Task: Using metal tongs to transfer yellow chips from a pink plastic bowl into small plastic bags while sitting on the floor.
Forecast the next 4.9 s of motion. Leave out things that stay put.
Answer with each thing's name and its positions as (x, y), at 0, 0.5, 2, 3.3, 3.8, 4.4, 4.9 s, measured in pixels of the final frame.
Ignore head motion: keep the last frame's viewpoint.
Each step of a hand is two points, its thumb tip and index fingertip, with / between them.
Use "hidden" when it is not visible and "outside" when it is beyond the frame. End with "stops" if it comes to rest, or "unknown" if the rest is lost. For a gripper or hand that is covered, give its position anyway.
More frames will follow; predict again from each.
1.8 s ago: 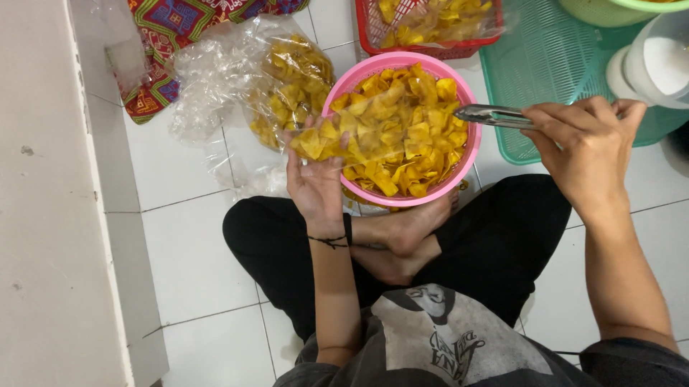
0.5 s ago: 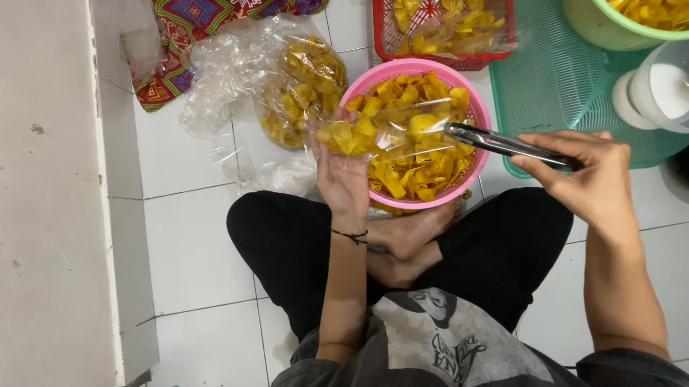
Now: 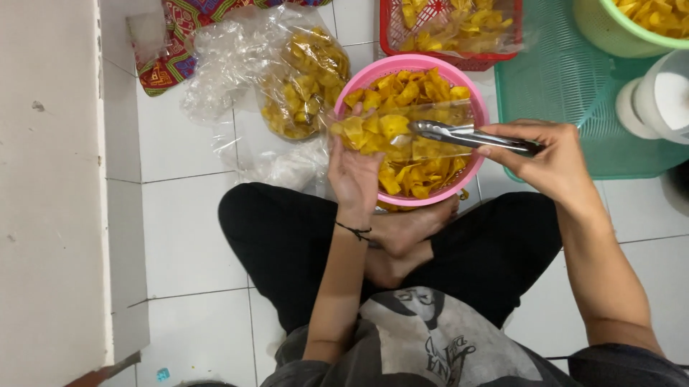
metal tongs: (476, 138) (509, 121) (464, 156) (458, 143) (468, 147) (459, 136) (519, 125)
small clear plastic bag of chips: (395, 129) (359, 118) (331, 117) (347, 118) stops
left hand: (338, 135)/(335, 106) (295, 133)/(290, 107) (272, 134)/(280, 106) (289, 128)/(288, 104) (286, 132)/(290, 107) stops
right hand: (483, 155)/(483, 127) (517, 145)/(525, 106) (478, 173)/(471, 143) (469, 151)/(461, 134) (479, 156)/(478, 138) (470, 138)/(464, 124) (533, 140)/(550, 122)

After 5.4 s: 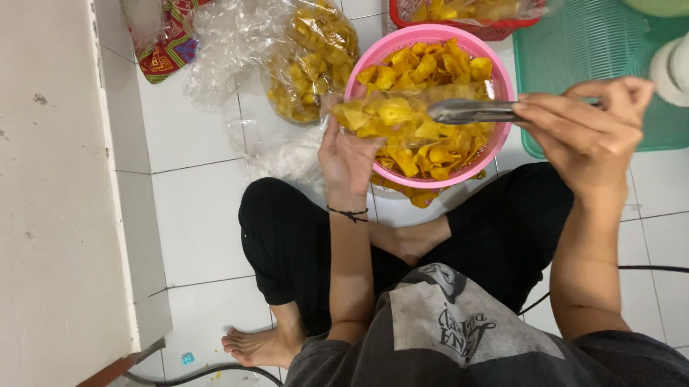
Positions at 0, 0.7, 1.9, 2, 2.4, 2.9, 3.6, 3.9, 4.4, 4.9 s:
metal tongs: (501, 111) (565, 95) (495, 129) (500, 127) (578, 115) (523, 122) (490, 122) (558, 99) (509, 127) (511, 125)
small clear plastic bag of chips: (401, 114) (383, 108) (380, 108) (380, 108) (383, 109) (395, 112) (409, 119) (389, 113) (382, 114) (382, 113)
flat angular yellow chip: hidden hidden hidden hidden (499, 82) (438, 108) (399, 120) (377, 115) (369, 113) (370, 111)
left hand: (332, 116)/(343, 90) (315, 121)/(323, 92) (314, 120)/(315, 96) (315, 122)/(316, 97) (317, 120)/(320, 99) (325, 120)/(327, 95) (341, 120)/(346, 93) (322, 125)/(323, 101) (315, 123)/(315, 98) (316, 122)/(316, 99)
right hand: (518, 107)/(520, 102) (576, 124)/(603, 84) (505, 128)/(498, 117) (510, 128)/(502, 115) (598, 130)/(610, 114) (543, 119)/(548, 116) (507, 119)/(506, 114) (572, 110)/(589, 98) (522, 136)/(515, 114) (521, 125)/(513, 114)

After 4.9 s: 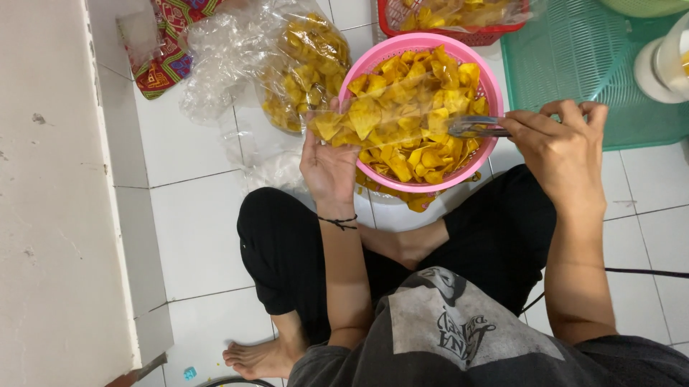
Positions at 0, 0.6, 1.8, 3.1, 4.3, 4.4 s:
metal tongs: (502, 127) (508, 119) (485, 130) (494, 132) (534, 114) (522, 117)
small clear plastic bag of chips: (376, 118) (377, 119) (401, 119) (377, 118) stops
left hand: (311, 129)/(310, 106) (313, 129)/(312, 106) (334, 126)/(339, 97) (314, 131)/(319, 106) (312, 129)/(334, 100) (311, 132)/(328, 109)
right hand: (512, 127)/(504, 116) (521, 116)/(518, 110) (505, 126)/(494, 123) (498, 145)/(507, 124) (535, 135)/(559, 111) (528, 135)/(550, 110)

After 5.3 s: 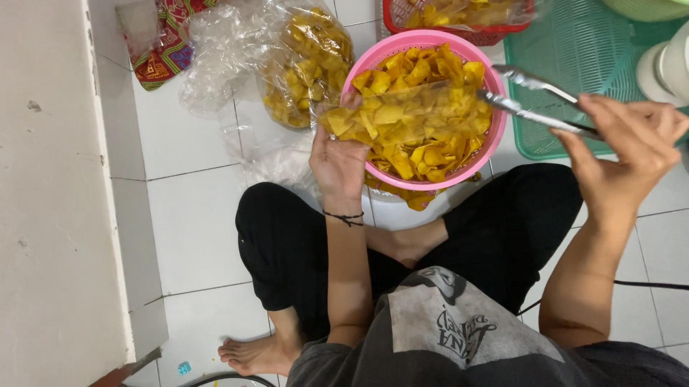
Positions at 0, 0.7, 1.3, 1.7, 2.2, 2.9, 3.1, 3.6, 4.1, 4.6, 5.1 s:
metal tongs: (549, 104) (517, 108) (516, 106) (525, 102) (544, 117) (476, 121) (484, 120) (545, 108) (501, 124) (557, 105) (515, 118)
small clear plastic bag of chips: (386, 116) (385, 114) (383, 113) (382, 114) (386, 113) (406, 123) (404, 120) (385, 114) (386, 114) (386, 114) (395, 116)
left hand: (323, 123)/(325, 100) (321, 124)/(320, 101) (320, 124)/(320, 103) (320, 124)/(320, 102) (322, 124)/(323, 99) (343, 120)/(350, 90) (342, 119)/(349, 90) (321, 122)/(324, 95) (322, 121)/(323, 97) (322, 121)/(338, 92) (329, 120)/(340, 93)
right hand: (546, 125)/(580, 97) (521, 121)/(526, 97) (522, 112)/(525, 94) (523, 119)/(541, 95) (550, 131)/(576, 111) (487, 131)/(494, 116) (495, 135)/(504, 112) (543, 128)/(570, 99) (507, 140)/(512, 112) (553, 120)/(584, 98) (527, 126)/(543, 111)

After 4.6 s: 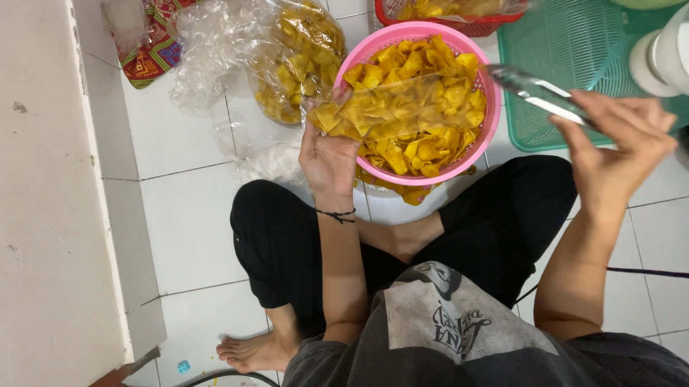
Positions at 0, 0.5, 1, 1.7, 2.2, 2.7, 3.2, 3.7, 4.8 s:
metal tongs: (549, 98) (507, 111) (499, 106) (493, 117) (536, 96) (507, 116) (502, 103) (497, 99) (499, 111)
left hand: (312, 119)/(328, 90) (320, 118)/(330, 90) (321, 119)/(329, 92) (311, 121)/(313, 95) (310, 119)/(312, 95) (319, 121)/(322, 96) (317, 123)/(320, 96) (315, 121)/(318, 97) (311, 121)/(312, 96)
right hand: (545, 113)/(575, 90) (519, 119)/(534, 104) (512, 120)/(526, 97) (497, 135)/(504, 104) (533, 113)/(562, 88) (519, 127)/(532, 110) (513, 117)/(529, 94) (497, 121)/(510, 86) (510, 123)/(508, 101)

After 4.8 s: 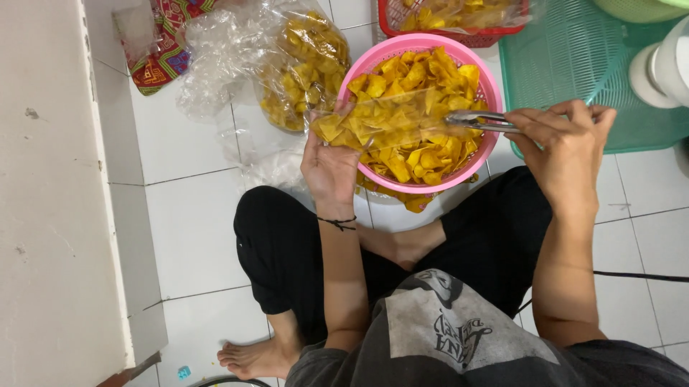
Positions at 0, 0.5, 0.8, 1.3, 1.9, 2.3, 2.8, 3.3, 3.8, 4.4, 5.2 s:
metal tongs: (501, 123) (530, 116) (518, 130) (516, 125) (499, 114) (517, 115) (534, 120) (525, 111) (526, 121) (516, 125) (517, 119)
elongated yellow chip: hidden hidden hidden hidden hidden hidden (460, 108) (453, 98) (451, 111) (446, 114) (446, 109)
left hand: (315, 130)/(316, 105) (315, 129)/(319, 103) (316, 129)/(320, 104) (317, 130)/(321, 104) (317, 130)/(320, 104) (316, 129)/(318, 103) (319, 128)/(324, 102) (313, 130)/(315, 107) (320, 128)/(338, 101) (314, 131)/(333, 101) (322, 128)/(325, 100)
right hand: (511, 134)/(510, 113) (533, 140)/(553, 108) (517, 151)/(528, 121) (520, 144)/(525, 111) (515, 124)/(506, 101) (528, 135)/(536, 100) (554, 133)/(559, 111) (542, 126)/(552, 99) (546, 128)/(552, 107) (534, 136)/(539, 115) (537, 124)/(541, 109)

